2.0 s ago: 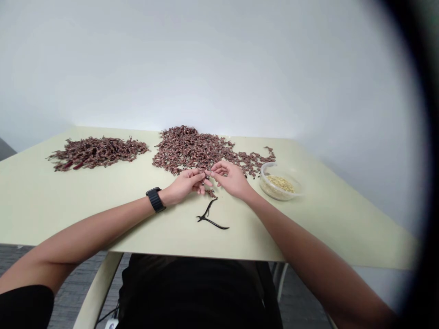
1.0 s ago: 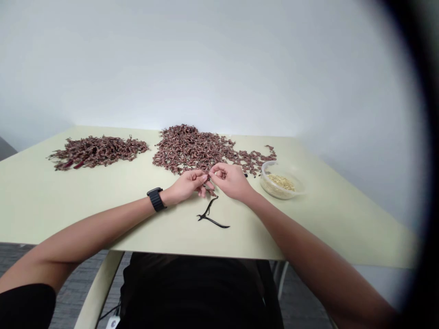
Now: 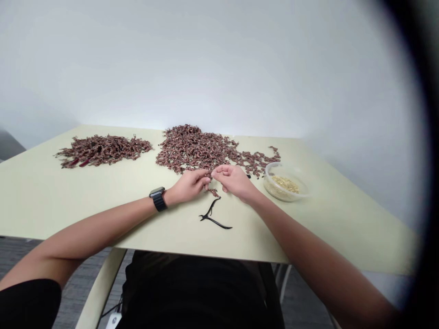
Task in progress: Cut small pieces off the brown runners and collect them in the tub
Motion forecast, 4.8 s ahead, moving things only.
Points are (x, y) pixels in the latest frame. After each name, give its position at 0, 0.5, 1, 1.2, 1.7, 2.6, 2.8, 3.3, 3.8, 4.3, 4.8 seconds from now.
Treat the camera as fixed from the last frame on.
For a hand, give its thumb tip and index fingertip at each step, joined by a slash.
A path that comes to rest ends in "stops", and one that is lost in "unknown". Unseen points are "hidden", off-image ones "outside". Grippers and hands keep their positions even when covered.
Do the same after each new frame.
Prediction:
right hand: (212, 174)/(213, 177) (211, 172)/(214, 177) (214, 175)/(213, 178) (216, 176)/(215, 181) (216, 178)/(217, 183) (215, 177)/(219, 184) (215, 178)/(220, 185) (213, 176)/(218, 183) (213, 183)/(216, 187) (214, 178)/(217, 184) (214, 183)/(217, 189)

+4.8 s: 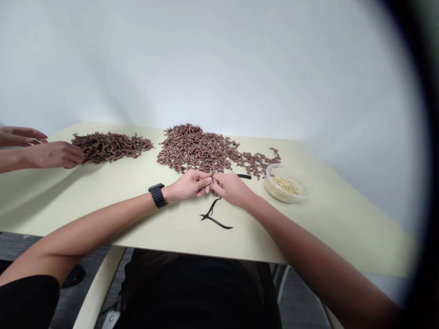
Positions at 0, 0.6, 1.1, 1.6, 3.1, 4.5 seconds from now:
left hand: (215, 180)/(210, 192) (215, 177)/(210, 190) (216, 181)/(209, 192) (215, 177)/(210, 190) (214, 176)/(208, 190) (209, 180)/(205, 180)

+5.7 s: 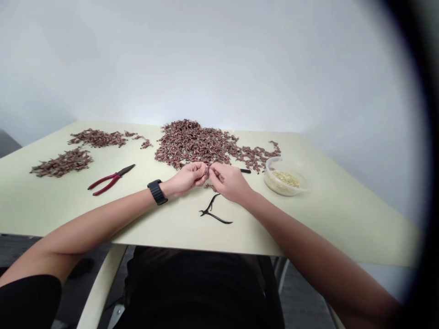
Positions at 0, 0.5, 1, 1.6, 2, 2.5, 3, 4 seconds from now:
left hand: (210, 168)/(204, 176) (211, 170)/(205, 178) (210, 172)/(204, 178) (211, 173)/(204, 178) (210, 171)/(205, 175) (211, 176)/(206, 176) (208, 166)/(208, 166) (206, 170)/(206, 173)
right hand: (212, 172)/(214, 179) (211, 177)/(215, 180) (212, 179)/(218, 185) (212, 180)/(219, 186) (211, 175)/(213, 184) (208, 175)/(207, 171) (212, 167)/(214, 168) (207, 175)/(209, 171)

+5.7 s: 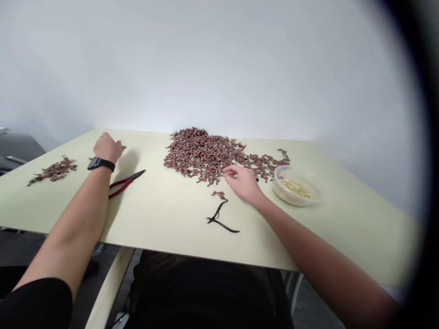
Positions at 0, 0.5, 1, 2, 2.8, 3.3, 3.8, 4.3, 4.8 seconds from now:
small brown plastic piece: hidden hidden (193, 170) (218, 179) stops
right hand: (228, 175)/(224, 173) (280, 161)/(281, 169) (284, 180)/(286, 181) (222, 180)/(222, 175) (218, 185)/(218, 187) (219, 184)/(221, 186) (223, 177)/(223, 179) (220, 178)/(220, 181) (220, 181)/(220, 183)

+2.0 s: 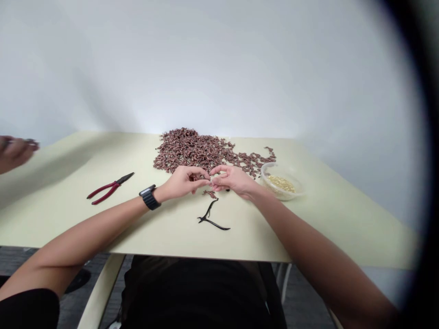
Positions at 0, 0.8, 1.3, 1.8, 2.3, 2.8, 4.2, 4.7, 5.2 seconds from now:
left hand: (209, 182)/(208, 180) (207, 184)/(208, 185) (207, 183)/(208, 184) (207, 178)/(206, 175) (210, 181)/(204, 188) (209, 182)/(203, 188) (200, 178)/(201, 178) (205, 181)/(204, 179) (202, 171)/(206, 175)
right hand: (212, 180)/(212, 174) (208, 185)/(208, 187) (210, 184)/(212, 186) (213, 176)/(214, 178) (210, 178)/(211, 181) (210, 181)/(210, 183) (275, 178)/(274, 177) (275, 181)/(275, 182) unknown

